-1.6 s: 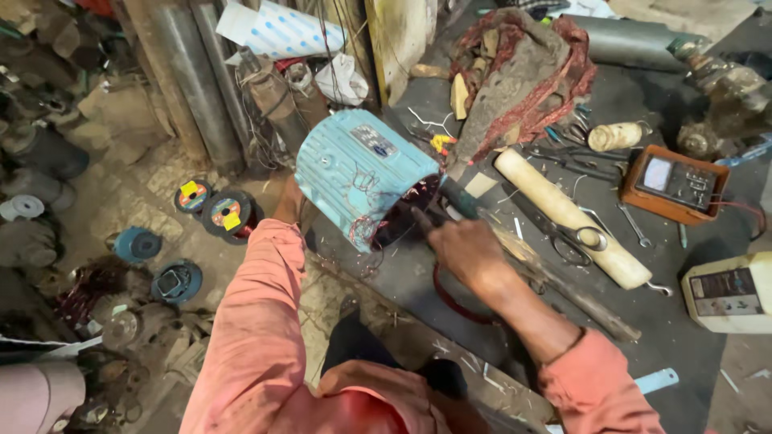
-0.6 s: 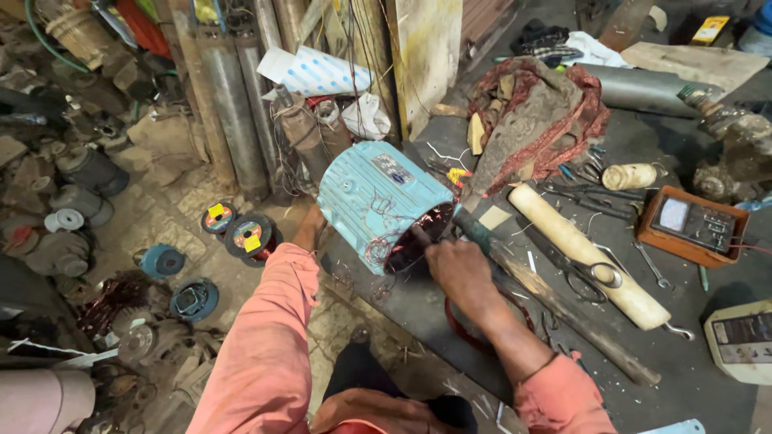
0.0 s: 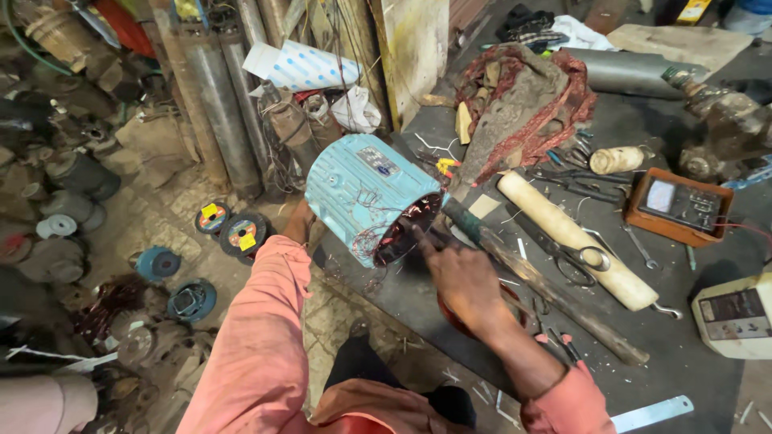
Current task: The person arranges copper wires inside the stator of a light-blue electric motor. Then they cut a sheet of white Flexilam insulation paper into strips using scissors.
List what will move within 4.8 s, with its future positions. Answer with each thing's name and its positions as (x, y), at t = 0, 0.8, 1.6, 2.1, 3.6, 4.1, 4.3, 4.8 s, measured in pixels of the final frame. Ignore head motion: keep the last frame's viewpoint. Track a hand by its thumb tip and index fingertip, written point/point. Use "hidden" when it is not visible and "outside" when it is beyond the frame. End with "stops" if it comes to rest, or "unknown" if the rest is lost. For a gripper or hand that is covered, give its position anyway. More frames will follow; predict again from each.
thin wooden stick: (449, 268) (451, 274) (434, 264) (434, 256) (412, 234) (467, 283) (525, 304) (509, 287)
right hand: (442, 264)/(422, 228) (437, 267)/(422, 232) (435, 264)/(414, 228) (427, 257)/(413, 218) (412, 243)/(399, 217) (468, 288)/(448, 247) (518, 294)/(499, 257) (412, 249)/(400, 231)

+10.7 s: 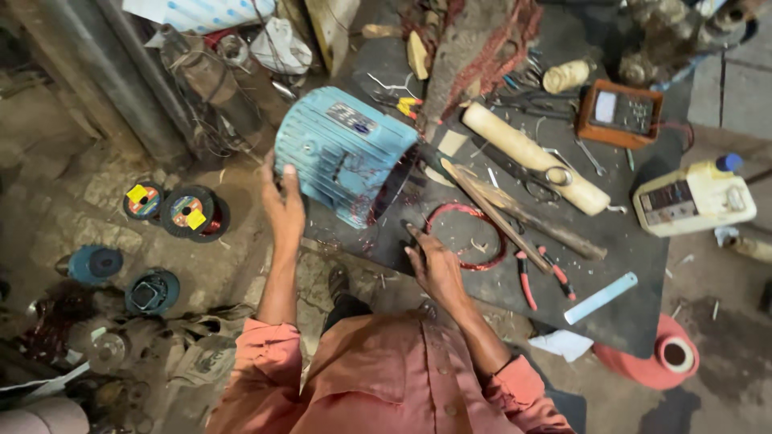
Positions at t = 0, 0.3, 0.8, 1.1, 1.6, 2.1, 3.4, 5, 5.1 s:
light-blue electric motor stator: (345, 154) (343, 159) (310, 119) (308, 117) (291, 108) (273, 99) stops
white Flexilam insulation sheet: (205, 10) (205, 10) (205, 10) (205, 10) outside outside outside outside outside
left hand: (289, 165)/(275, 147) (293, 172)/(275, 155) (285, 165)/(276, 153) (277, 140)/(281, 138) (272, 25)/(253, 1) outside outside (364, 15)/outside (380, 27)/outside
right hand: (409, 252)/(411, 226) (372, 237)/(386, 202) (370, 216)/(382, 217) (398, 233)/(401, 242) (380, 230)/(386, 237) (397, 254)/(403, 255) (323, 104)/(345, 87) unknown

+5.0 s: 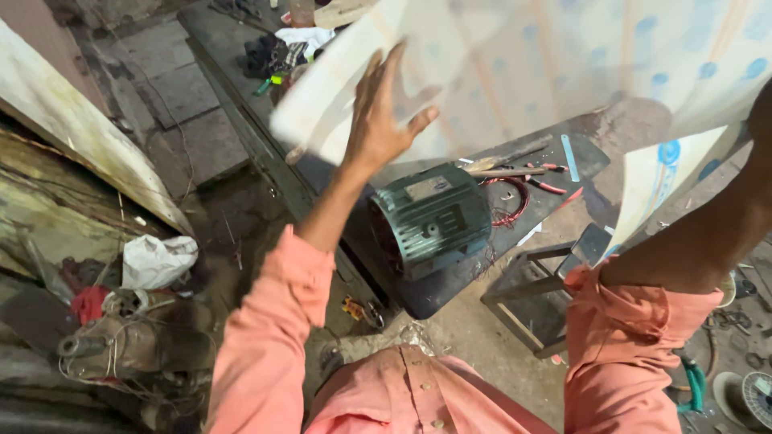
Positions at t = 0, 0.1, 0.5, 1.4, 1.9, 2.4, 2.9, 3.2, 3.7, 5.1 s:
thin wooden stick: (509, 172) (509, 172) (509, 172) (509, 172) (509, 172) (509, 172) (509, 172) (494, 158) (502, 159) (502, 159)
wooden-handled hammer: (513, 156) (513, 156) (513, 156) (513, 156) (513, 156) (513, 156) (471, 148) (493, 150) (537, 148) (537, 148)
white Flexilam insulation sheet: (555, 72) (540, 64) (463, 150) (479, 152) (463, 160) (501, 101) (466, 124) (463, 122) (473, 112) (496, 113)
left hand: (438, 114)/(400, 47) (448, 113)/(418, 46) (419, 218)/(423, 197) (399, 227)/(402, 227) (356, 241)/(360, 242) (411, 209)/(399, 207) (426, 227)/(399, 232) (435, 226)/(404, 235) (441, 214)/(411, 221) (448, 206)/(415, 211)

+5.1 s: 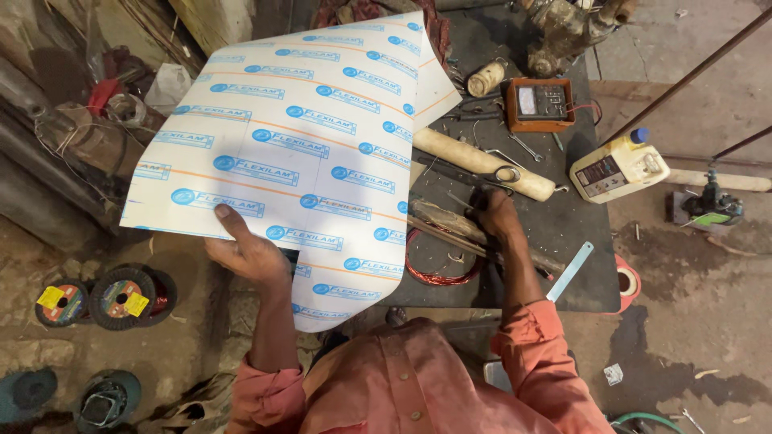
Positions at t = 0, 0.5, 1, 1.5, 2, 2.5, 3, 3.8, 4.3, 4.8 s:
white Flexilam insulation sheet: (296, 154) (302, 160) (316, 155) (332, 159) (315, 156) (301, 138) (282, 147) (418, 123) (441, 114) (492, 125)
small insulation paper strip: (463, 203) (488, 180) (392, 253) (406, 221) (383, 249) (363, 220) (330, 227) (450, 218) (451, 220) (471, 257)
left hand: (222, 206)/(228, 189) (225, 204)/(230, 188) (232, 201)/(236, 181) (343, 316)/(340, 298) (327, 301)/(332, 289) outside/(400, 428) outside (424, 273)/(410, 238) (396, 242)/(404, 237) (422, 225)/(428, 214)
right hand: (474, 209)/(484, 192) (496, 193)/(506, 190) (409, 264)/(402, 260) (417, 229)/(410, 227) (408, 239)/(398, 246) (399, 222)/(388, 230) (382, 231)/(374, 239) (466, 221)/(452, 219) (458, 229)/(444, 233) (485, 245)/(490, 236)

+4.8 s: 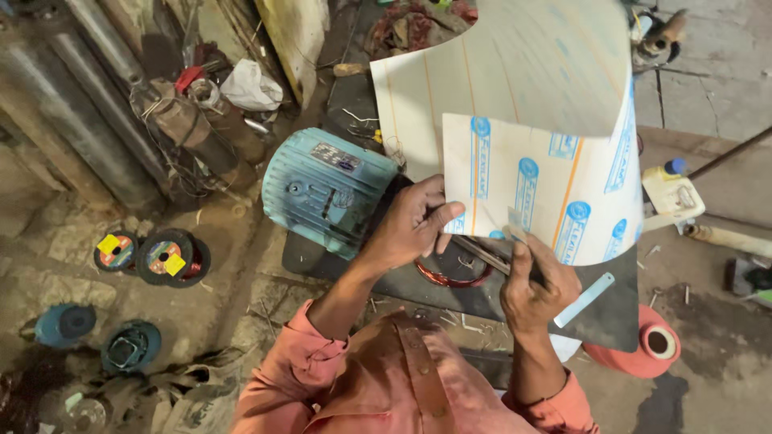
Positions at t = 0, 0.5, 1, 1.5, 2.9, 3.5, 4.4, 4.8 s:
white Flexilam insulation sheet: (543, 121) (532, 110) (491, 138) (521, 143) (525, 136) (520, 134) (519, 124) (517, 123)
small insulation paper strip: (504, 235) (483, 203) (450, 207) (444, 243) (448, 240) (448, 237) (451, 230) (451, 230)
left hand: (460, 208)/(468, 200) (458, 180)/(459, 174) (401, 207)/(402, 190) (419, 242)/(424, 223) (434, 243)/(432, 234) (442, 245)/(428, 222) (431, 175)/(437, 172) (433, 175)/(440, 172)
right hand: (521, 238)/(527, 231) (535, 218)/(516, 204) (468, 221)/(454, 228) (454, 244)/(459, 255) (459, 237)/(458, 241) (460, 232)/(455, 233) (488, 212)/(489, 207) (460, 199)/(461, 193)

